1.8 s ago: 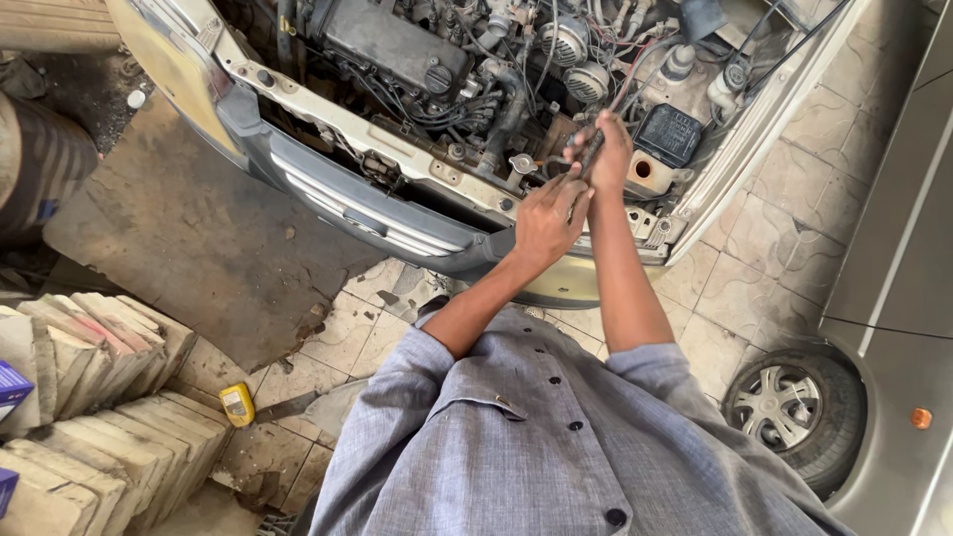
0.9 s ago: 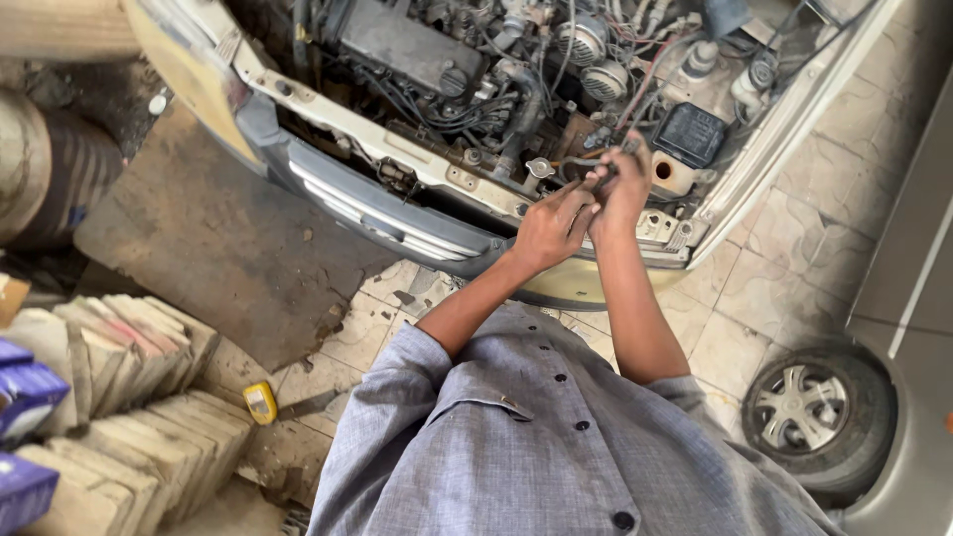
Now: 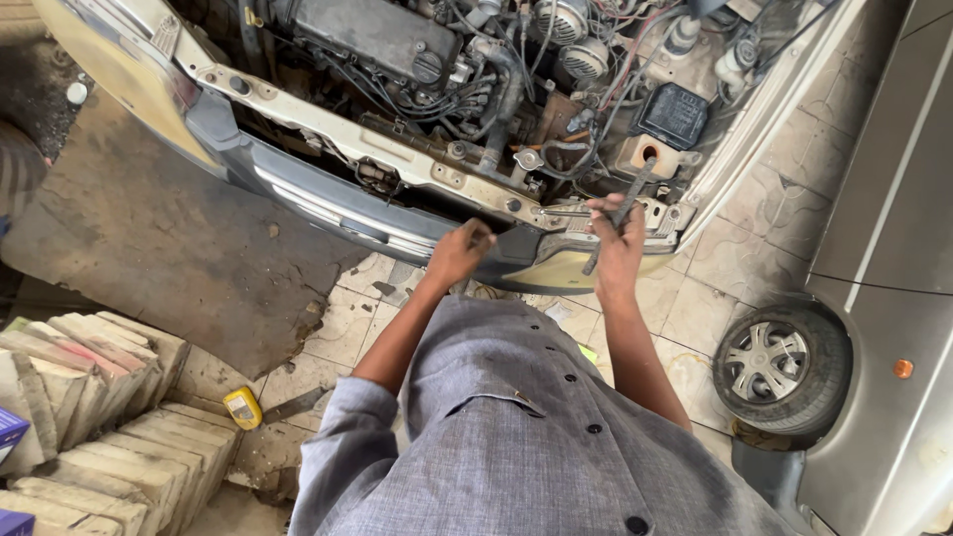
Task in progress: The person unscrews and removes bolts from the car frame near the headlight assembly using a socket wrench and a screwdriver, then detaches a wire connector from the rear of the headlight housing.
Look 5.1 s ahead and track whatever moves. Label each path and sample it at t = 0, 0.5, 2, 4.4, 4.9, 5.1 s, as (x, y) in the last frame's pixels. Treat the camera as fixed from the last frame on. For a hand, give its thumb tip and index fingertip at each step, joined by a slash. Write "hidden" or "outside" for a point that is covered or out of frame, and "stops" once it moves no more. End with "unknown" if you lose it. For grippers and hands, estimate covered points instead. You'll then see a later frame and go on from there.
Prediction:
T-handle socket wrench: (614, 213) (588, 219) (311, 285) (59, 223) (45, 185) (62, 168)
left hand: (493, 239)/(486, 235) (464, 281)/(459, 271) (161, 297)/(166, 292) unknown
right hand: (598, 214)/(610, 197) (593, 213)/(601, 199) (295, 294)/(297, 285) (60, 227)/(62, 215) (42, 192)/(43, 179) (61, 176)/(60, 161)

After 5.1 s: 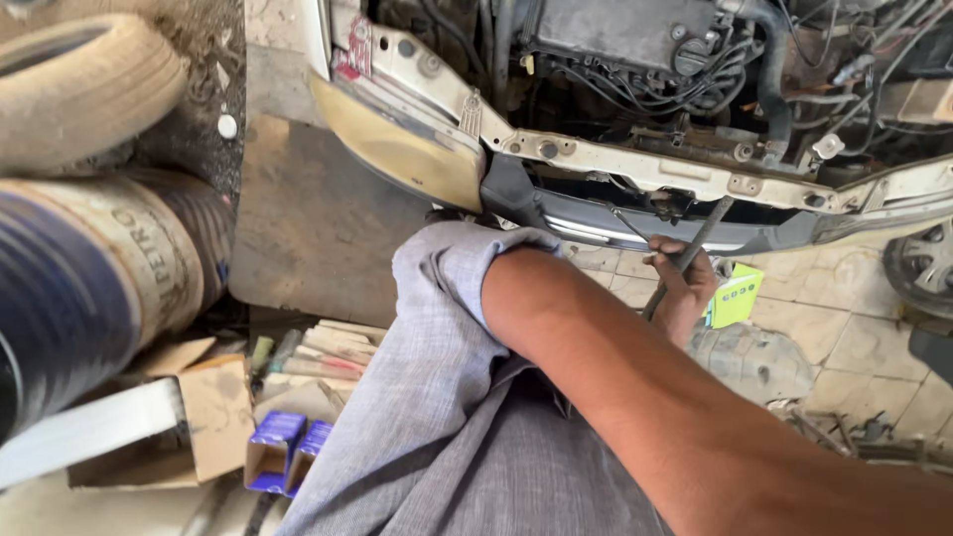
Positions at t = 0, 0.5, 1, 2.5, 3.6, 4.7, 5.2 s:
T-handle socket wrench: (664, 253) (626, 224) (573, 246) (457, 267) (585, 322) (569, 274) (545, 280)
right hand: (658, 260)/(663, 247) (618, 235)/(622, 223) (570, 270)/(581, 257) (454, 293)/(459, 282) (589, 364)/(605, 352) (581, 319)/(598, 317) (548, 330)/(570, 342)

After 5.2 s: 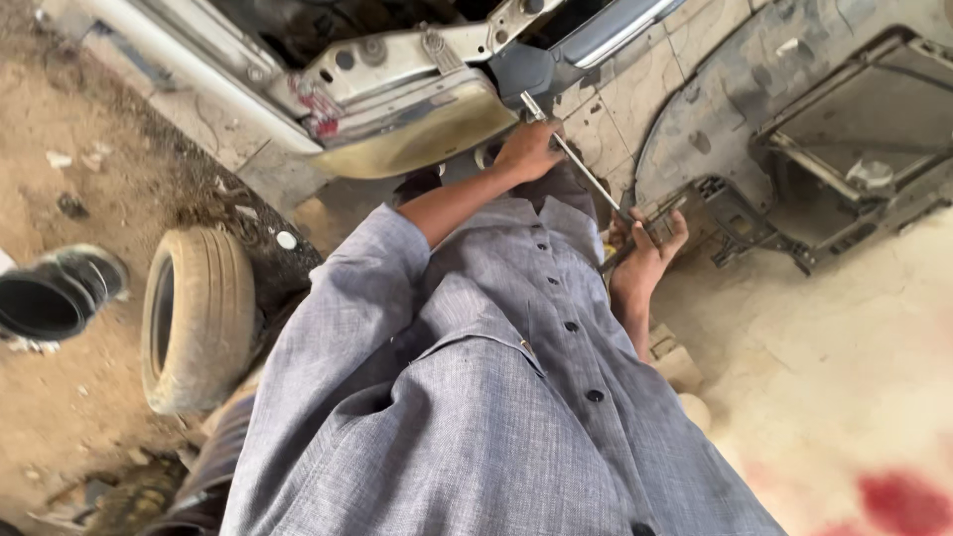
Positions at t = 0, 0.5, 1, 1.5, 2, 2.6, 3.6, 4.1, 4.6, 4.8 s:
T-handle socket wrench: (599, 188) (555, 124) (556, 111) (546, 97) (542, 73) (545, 70) (541, 79) (542, 76) (545, 82) (556, 75)
left hand: (566, 153)/(560, 134) (537, 91)/(541, 85) (537, 83)/(542, 76) (533, 69)/(537, 61) (521, 41)/(524, 32) (512, 27)/(506, 18) (535, 63)/(530, 63) (547, 59)/(538, 55) (529, 49)/(525, 50) (537, 38)/(537, 45)
right hand: (641, 228)/(675, 213) (596, 171)/(598, 154) (591, 154)/(590, 138) (582, 148)/(583, 126) (574, 137)/(594, 91) (562, 138)/(602, 85) (585, 102)/(574, 125) (616, 78)/(572, 115) (584, 119)/(580, 125) (589, 138)/(592, 106)

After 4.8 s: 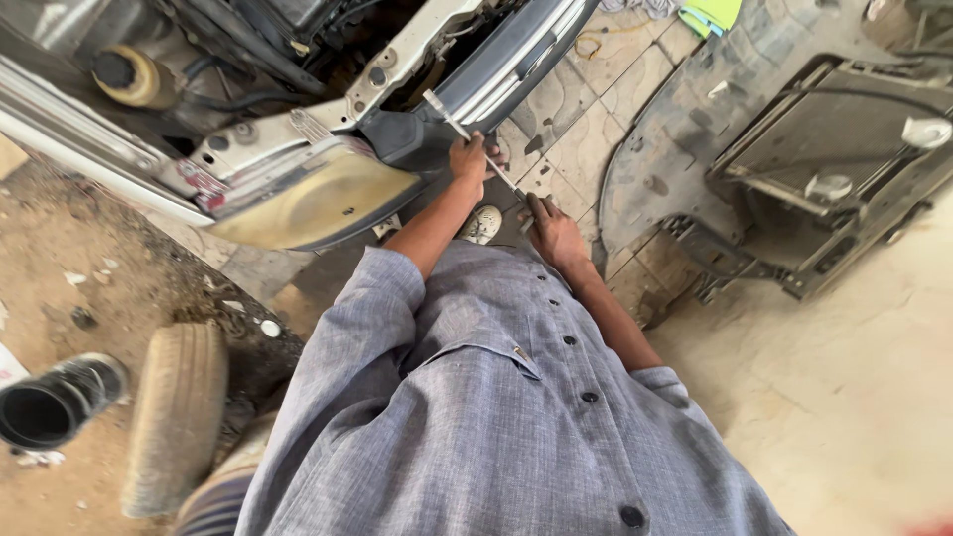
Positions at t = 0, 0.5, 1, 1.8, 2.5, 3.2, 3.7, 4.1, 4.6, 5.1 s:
T-handle socket wrench: (497, 168) (503, 163) (497, 170) (489, 160) (492, 157) (497, 157) (490, 148) (494, 145) (544, 127) (528, 75)
left hand: (479, 134)/(482, 138) (488, 117)/(488, 121) (477, 135)/(478, 134) (469, 125)/(471, 127) (474, 130)/(479, 134) (476, 127)/(482, 134) (476, 125)/(479, 132) (471, 117)/(470, 117) (517, 84)/(516, 82) (509, 42)/(496, 32)
right hand: (531, 227)/(530, 198) (524, 228)/(534, 201) (523, 226)/(531, 196) (519, 217)/(526, 183) (520, 213)/(536, 179) (527, 213)/(538, 186) (517, 201)/(530, 174) (535, 180)/(538, 170) (570, 171)/(573, 160) (554, 121)/(560, 106)

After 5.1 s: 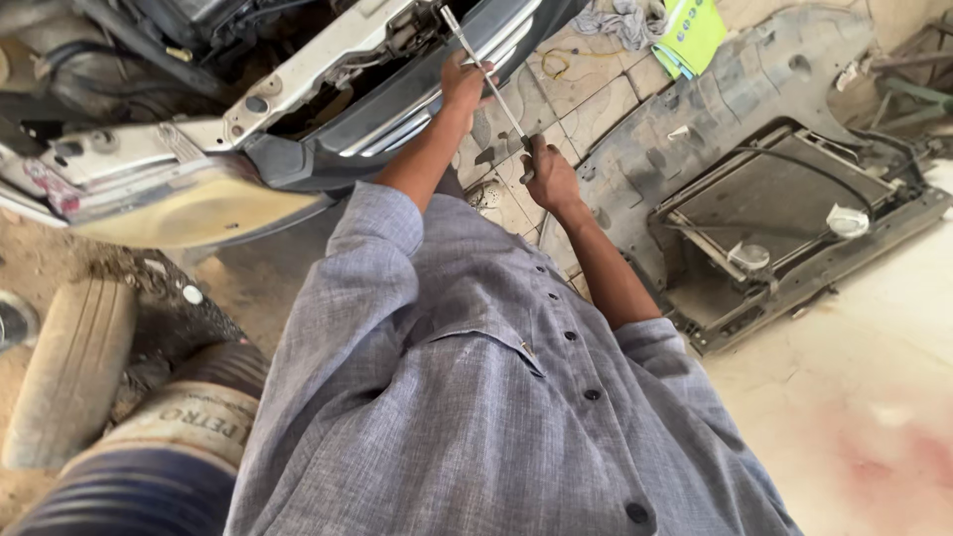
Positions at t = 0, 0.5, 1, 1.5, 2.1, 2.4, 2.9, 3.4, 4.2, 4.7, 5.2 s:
T-handle socket wrench: (503, 107) (506, 109) (507, 115) (511, 111) (518, 105) (518, 119) (475, 120) (476, 116) (477, 111) (477, 101) (463, 98)
left hand: (488, 69)/(475, 54) (491, 82)/(480, 61) (482, 76)/(484, 76) (492, 72)/(500, 83) (496, 64)/(504, 71) (497, 74)/(505, 87) (446, 80)/(454, 87) (451, 77)/(458, 87) (461, 78)/(467, 87) (512, 148)/(514, 120) (513, 152)/(520, 131)
right hand: (525, 161)/(533, 146) (530, 154)/(538, 141) (529, 152)/(543, 164) (540, 141)/(544, 166) (550, 143)/(545, 165) (545, 165)/(559, 165) (505, 159)/(521, 158) (504, 161)/(521, 159) (503, 162)/(520, 156) (492, 150)/(506, 135) (469, 164)/(488, 136)

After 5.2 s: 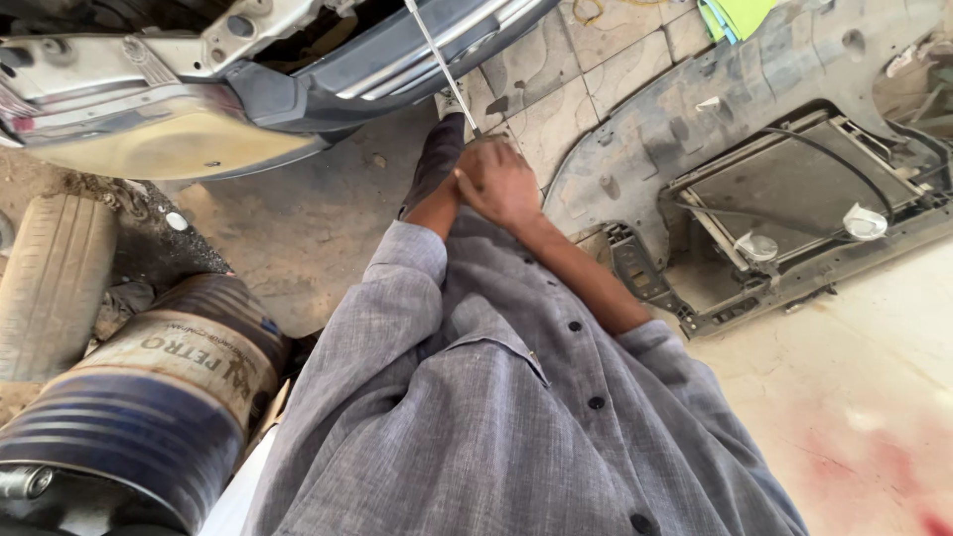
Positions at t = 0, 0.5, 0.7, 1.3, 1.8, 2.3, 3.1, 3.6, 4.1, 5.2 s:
T-handle socket wrench: (459, 98) (467, 107) (468, 118) (470, 108) (571, 158) (548, 162) (615, 55) outside outside outside
left hand: (505, 156)/(514, 134) (510, 166)/(517, 150) (511, 169)/(517, 155) (515, 171)/(514, 161) (484, 201)/(483, 192) (507, 194)/(501, 187) (524, 79)/(530, 80) outside outside outside
right hand: (458, 172)/(480, 145) (484, 157)/(493, 146) (487, 165)/(491, 166) (504, 163)/(510, 160) (578, 172)/(581, 177) (553, 169)/(541, 153) (596, 83)/(607, 77) (656, 6)/outside outside (694, 35)/outside

